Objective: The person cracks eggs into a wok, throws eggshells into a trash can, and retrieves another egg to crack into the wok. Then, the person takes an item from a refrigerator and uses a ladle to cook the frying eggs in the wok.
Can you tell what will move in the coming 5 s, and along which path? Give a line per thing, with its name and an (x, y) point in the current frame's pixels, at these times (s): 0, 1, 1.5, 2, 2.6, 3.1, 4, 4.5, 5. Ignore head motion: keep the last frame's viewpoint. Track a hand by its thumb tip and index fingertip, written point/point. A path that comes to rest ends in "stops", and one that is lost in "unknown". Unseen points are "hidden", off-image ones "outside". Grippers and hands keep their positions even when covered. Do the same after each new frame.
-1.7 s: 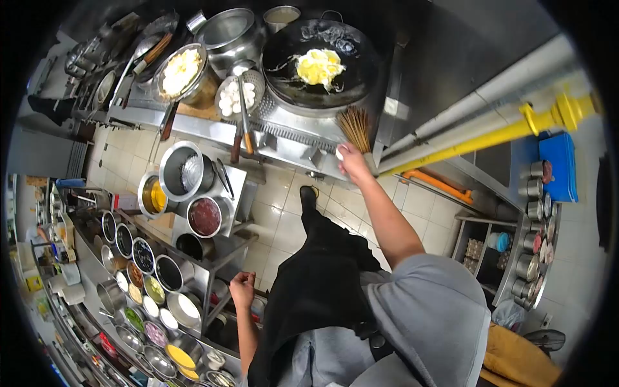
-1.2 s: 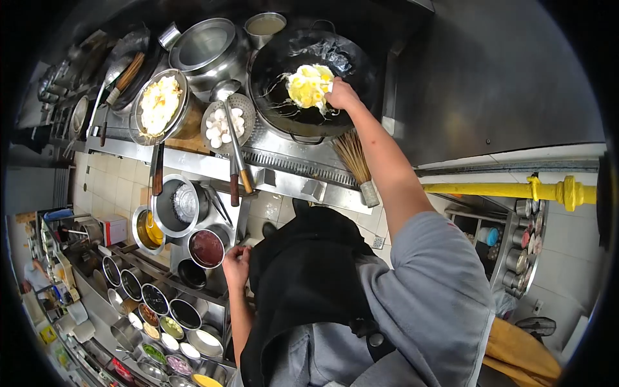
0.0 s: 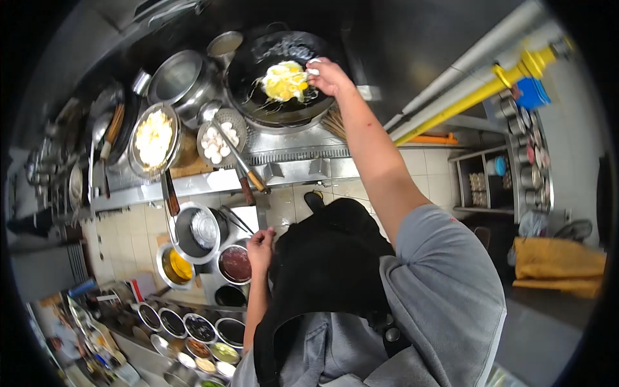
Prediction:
white egg: (313, 68) (509, 245) hidden hidden hidden hidden hidden hidden hidden
white egg: hidden (388, 240) (407, 208) (344, 137) (308, 92) (298, 88) (282, 83) stops
left hand: (270, 229)/(273, 238) (395, 224)/(394, 230) (393, 193)/(401, 196) (298, 213)/(297, 205) (266, 239)/(277, 232) (271, 251)/(277, 244) (289, 238)/(286, 231) (287, 239)/(279, 232) (286, 237)/(270, 232)
right hand: (309, 63)/(309, 61) (508, 243)/(502, 251) (412, 215)/(408, 200) (341, 144)/(346, 136) (306, 87)/(301, 89) (279, 93)/(285, 81) (280, 89)/(282, 78) stops

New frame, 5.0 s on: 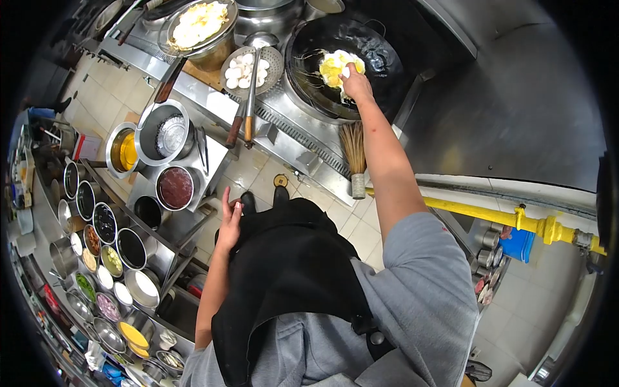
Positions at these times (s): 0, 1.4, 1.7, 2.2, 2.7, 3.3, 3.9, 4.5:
white egg: (346, 72) (413, 117) (449, 255) (423, 345) hidden hidden hidden hidden
left hand: (238, 204)/(227, 188) (264, 206)/(265, 187) (284, 221)/(286, 203) (265, 249)/(278, 240) (279, 257)/(273, 255) (248, 257)/(242, 253) (207, 277)/(210, 276) (203, 323)/(203, 320)
right hand: (340, 75)/(349, 68) (424, 120)/(412, 107) (455, 258)/(452, 248) (427, 347)/(423, 344) (422, 337)/(425, 337) (418, 250)/(418, 251) (182, 183)/(191, 182) (179, 320)/(172, 318)

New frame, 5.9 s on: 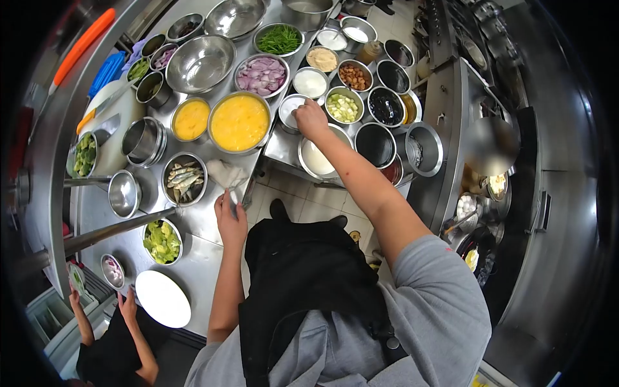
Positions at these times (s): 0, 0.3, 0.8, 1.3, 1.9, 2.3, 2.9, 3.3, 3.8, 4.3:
left hand: (239, 205)/(227, 189) (255, 211)/(246, 195) (300, 221)/(297, 211) (320, 234)/(317, 234) (333, 233)/(330, 233) (336, 232)/(333, 232) (337, 233)/(334, 234) (336, 238)/(333, 237) (330, 245)/(326, 244) (325, 270)/(322, 269)
right hand: (299, 118)/(298, 118) (304, 110)/(301, 108) (500, 209)/(500, 202) (490, 276)/(490, 275) (495, 269)/(495, 268) (493, 277)/(493, 275) (492, 281)/(493, 279) (496, 272)/(497, 270) (496, 277)/(496, 275) (495, 282)/(495, 280)

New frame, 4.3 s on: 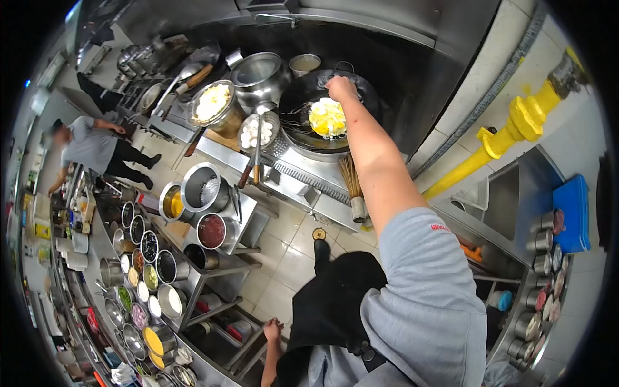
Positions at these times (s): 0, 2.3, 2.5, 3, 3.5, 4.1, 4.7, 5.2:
left hand: (275, 317)/(277, 317) (405, 317)/(404, 323) (408, 322)/(404, 326) (382, 339)/(381, 341) (332, 347)/(334, 346) (272, 349)/(276, 349) (274, 348)/(281, 351) (270, 341)/(274, 343)
right hand: (327, 83)/(327, 82) (503, 142)/(503, 137) (497, 164)/(496, 165) (469, 195)/(469, 186) (425, 236)/(436, 231) (321, 225)/(322, 226) (292, 231)/(293, 232) (320, 227)/(320, 226)

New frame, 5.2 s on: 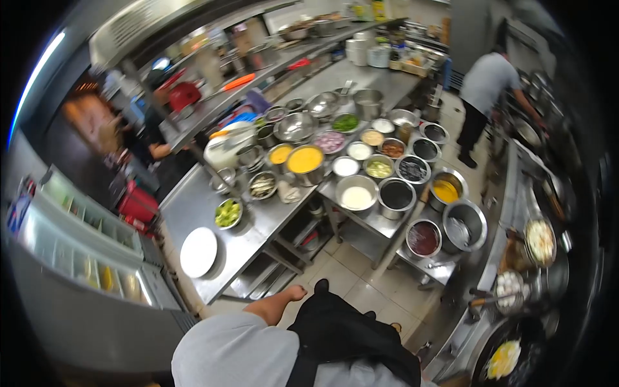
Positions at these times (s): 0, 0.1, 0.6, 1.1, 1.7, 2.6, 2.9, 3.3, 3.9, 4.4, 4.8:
left hand: (308, 292)/(303, 293) (307, 293)/(303, 293) (312, 288)/(305, 290) (318, 284)/(312, 287) (325, 283)/(319, 285) (326, 284)/(321, 285) (331, 283)/(326, 284) (333, 282)/(328, 283) (332, 284)/(327, 284) (340, 284)/(337, 282) (388, 287)/(386, 286)
right hand: (412, 344)/(412, 343) (405, 354)/(407, 353) (409, 353)/(411, 356) (408, 351)/(411, 355) (410, 353)/(411, 355) (416, 355)/(416, 357) (410, 351)/(411, 356) (406, 349)/(411, 354) (405, 350)/(408, 354) (412, 335)/(409, 338) (495, 343)/(499, 344)

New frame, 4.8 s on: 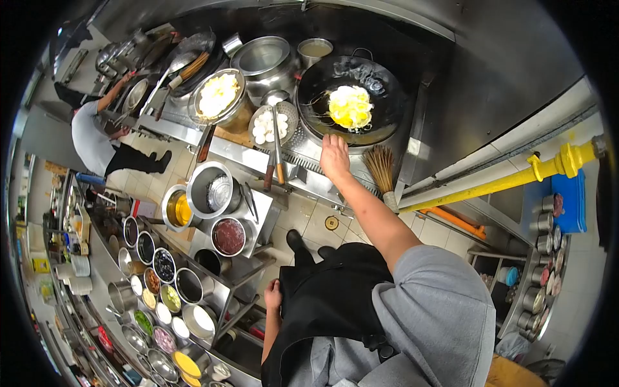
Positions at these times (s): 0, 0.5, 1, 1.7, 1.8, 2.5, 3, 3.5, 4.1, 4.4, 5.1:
steel ladle with wooden handle: (277, 136) (277, 136) (277, 136) (277, 136) (277, 136) (277, 138) (277, 122) (305, 122) (352, 101) (342, 103) (339, 117)
off-white cloth: (221, 372) hidden hidden hidden hidden (218, 373) (231, 369) (260, 313) (261, 226) (256, 211) (263, 200)
left hand: (277, 280)/(278, 280) (265, 236)/(266, 233) (266, 226)/(268, 224) (265, 229)/(266, 228) (265, 230)/(267, 227) (217, 374)/(227, 375) (218, 369)/(223, 364) (258, 318)/(264, 311) (263, 226)/(266, 219) (258, 211)/(261, 204) (263, 202)/(268, 194)
right hand: (324, 147)/(326, 138) (327, 145)/(326, 142) (325, 144)/(324, 142) (287, 162)/(291, 155) (277, 175)/(281, 170) (279, 173)/(283, 176) (272, 149)/(272, 153) (313, 170)/(312, 170) (350, 120)/(352, 130) (339, 123)/(341, 133) (343, 139)/(339, 146)

